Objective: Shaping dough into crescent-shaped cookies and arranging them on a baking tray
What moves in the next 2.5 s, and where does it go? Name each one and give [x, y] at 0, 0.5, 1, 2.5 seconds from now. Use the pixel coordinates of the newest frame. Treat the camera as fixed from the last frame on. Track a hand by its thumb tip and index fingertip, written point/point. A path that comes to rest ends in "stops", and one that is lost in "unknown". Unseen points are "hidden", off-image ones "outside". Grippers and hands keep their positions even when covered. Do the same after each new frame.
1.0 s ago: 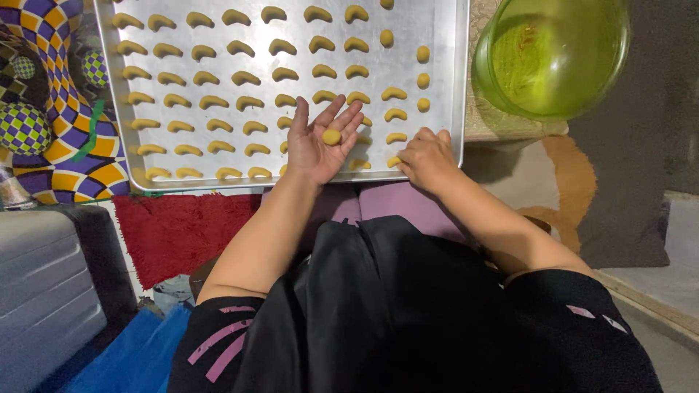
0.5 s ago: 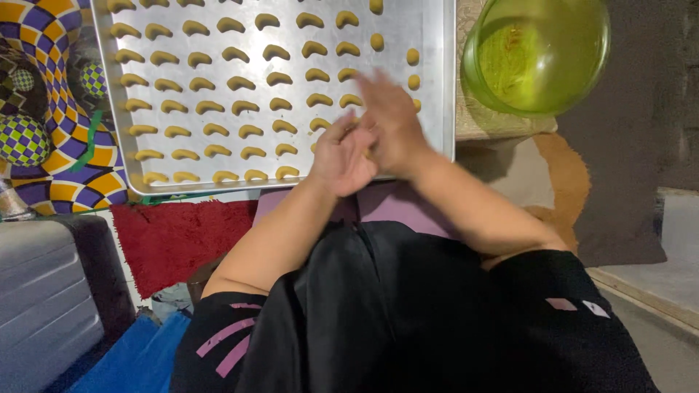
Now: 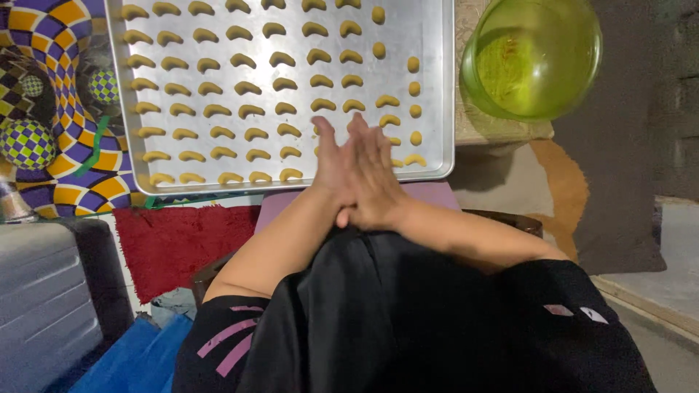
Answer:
left hand: [317, 123]/[374, 109] [324, 125]/[393, 126] [318, 120]/[384, 116] [303, 130]/[368, 125]
right hand: [340, 214]/[352, 128] [346, 148]/[382, 89] [322, 234]/[348, 126] [326, 212]/[352, 130]

